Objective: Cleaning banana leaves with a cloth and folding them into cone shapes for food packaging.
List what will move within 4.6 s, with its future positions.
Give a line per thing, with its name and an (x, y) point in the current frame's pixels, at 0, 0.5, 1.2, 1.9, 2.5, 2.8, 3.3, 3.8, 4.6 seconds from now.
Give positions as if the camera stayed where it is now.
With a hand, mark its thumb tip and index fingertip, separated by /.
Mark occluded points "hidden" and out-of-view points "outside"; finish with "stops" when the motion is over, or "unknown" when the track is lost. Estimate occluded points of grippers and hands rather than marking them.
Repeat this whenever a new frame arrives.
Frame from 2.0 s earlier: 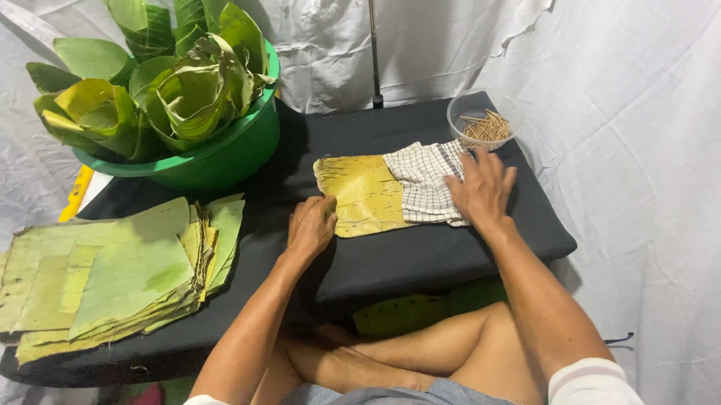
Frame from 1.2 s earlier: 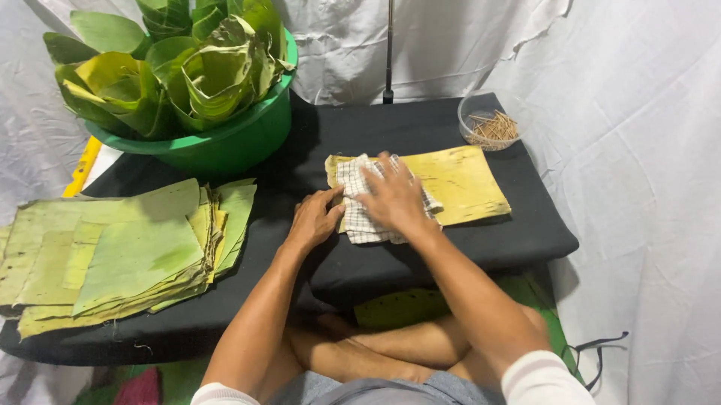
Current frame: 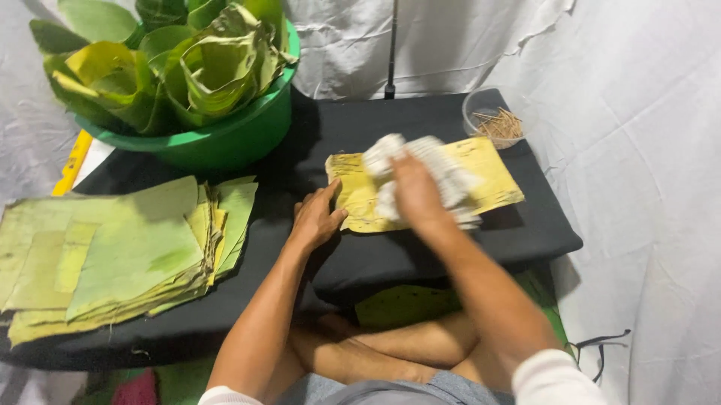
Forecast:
yellow banana leaf: (426, 185) (413, 192) (427, 199) (402, 185) (411, 210) (408, 208) (406, 208) (411, 203) (405, 206)
white checkered cloth: (421, 181) (476, 183) (512, 193) (532, 219) (520, 196) (520, 193) (529, 192) (371, 209) (481, 182)
left hand: (345, 213)/(337, 180) (345, 216)/(337, 183) (350, 177)/(348, 158) (310, 172)/(317, 157) (323, 253)/(329, 252) (327, 255)/(328, 252) (325, 254)/(326, 248) (331, 254)/(340, 239) (331, 256)/(343, 241)
right hand: (405, 175)/(391, 158) (438, 174)/(449, 159) (496, 185)/(492, 173) (491, 151)/(485, 148) (512, 202)/(517, 184) (527, 190)/(526, 181) (545, 193)/(543, 184) (367, 205)/(363, 199) (476, 172)/(471, 166)

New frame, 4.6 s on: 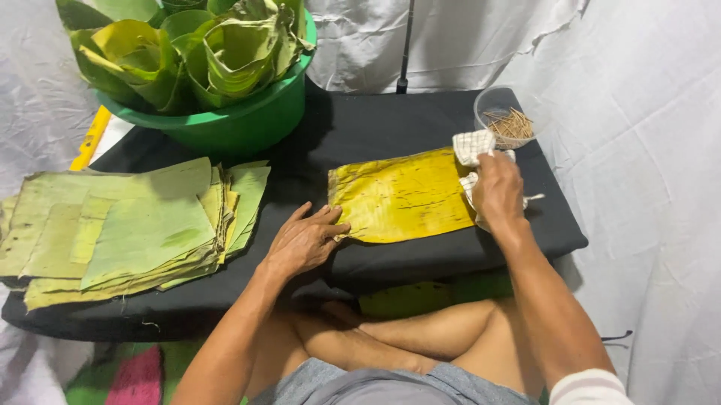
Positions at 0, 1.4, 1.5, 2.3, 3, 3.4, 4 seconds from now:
yellow banana leaf: (411, 196) (422, 186) (421, 184) (413, 192) (422, 189) stops
white checkered cloth: (487, 175) (385, 210) (390, 210) (481, 195) (441, 192) (520, 193) (536, 204)
left hand: (338, 241)/(349, 227) (337, 242)/(350, 226) (342, 244)/(349, 226) (346, 237)/(349, 224) (356, 240)/(349, 215) (364, 260)/(349, 216) (351, 225)/(356, 222)
right hand: (483, 166)/(478, 160) (372, 198)/(372, 184) (359, 213)/(362, 193) (478, 177)/(481, 162) (418, 188)/(420, 172) (508, 184)/(509, 172) (408, 233)/(408, 214)

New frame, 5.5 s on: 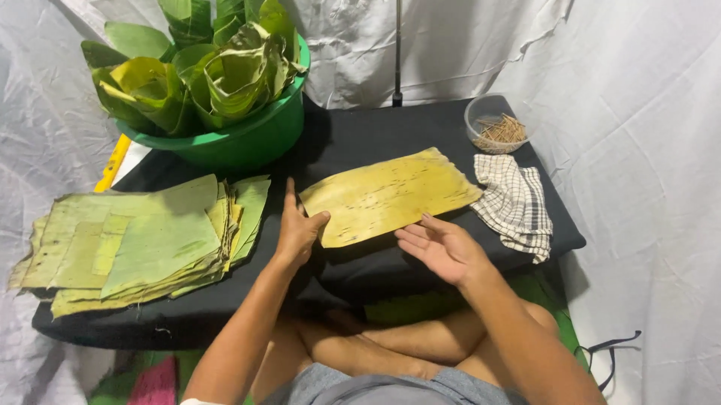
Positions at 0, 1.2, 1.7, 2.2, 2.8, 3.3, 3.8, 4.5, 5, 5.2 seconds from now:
yellow banana leaf: (389, 197) (399, 199) (407, 202) (392, 207) (406, 199) (406, 201) (400, 200) (393, 212) (396, 208) (396, 205)
white checkered cloth: (515, 205) (529, 179) (380, 193) (449, 188) (412, 201) (513, 191) (515, 197) stops
left hand: (327, 215)/(286, 182) (350, 220)/(346, 195) (358, 235)/(344, 202) (358, 237)/(343, 202) (361, 234)/(346, 201) (360, 237)/(346, 202) (385, 229)/(381, 218) (386, 193)/(383, 187) (393, 178)/(378, 159) (393, 197)/(410, 173)
right hand: (423, 215)/(414, 219) (553, 187)/(550, 171) (348, 203)/(353, 183) (431, 184)/(430, 172) (392, 203)/(390, 187) (509, 190)/(505, 179) (466, 192)/(480, 164) (463, 217)/(454, 201) (470, 211)/(452, 213) (465, 212)/(453, 213)

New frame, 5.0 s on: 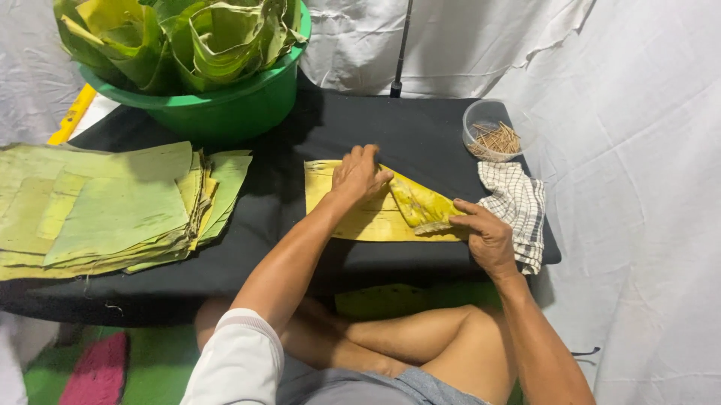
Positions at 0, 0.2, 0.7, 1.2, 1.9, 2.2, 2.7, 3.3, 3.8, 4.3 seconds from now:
yellow banana leaf: (390, 206) (390, 203) (392, 204) (388, 201) (405, 212) (433, 233) (430, 252) (413, 210) (432, 189) (406, 208)
left hand: (389, 173)/(375, 151) (387, 193)/(407, 170) (392, 191)/(399, 175) (380, 177)/(382, 165) (362, 200)/(376, 190) (386, 229)/(401, 216) (384, 225)/(405, 230) (372, 202)/(391, 191) (406, 234)/(405, 195) (391, 204)/(378, 146)
right hand: (466, 218)/(448, 218) (461, 219)/(450, 218) (459, 217)/(455, 218) (490, 235)/(478, 234) (453, 233)/(474, 228) (502, 238)/(519, 223) (489, 242)/(499, 215) (437, 257)/(475, 205) (420, 220)/(420, 194) (427, 222)/(404, 221)

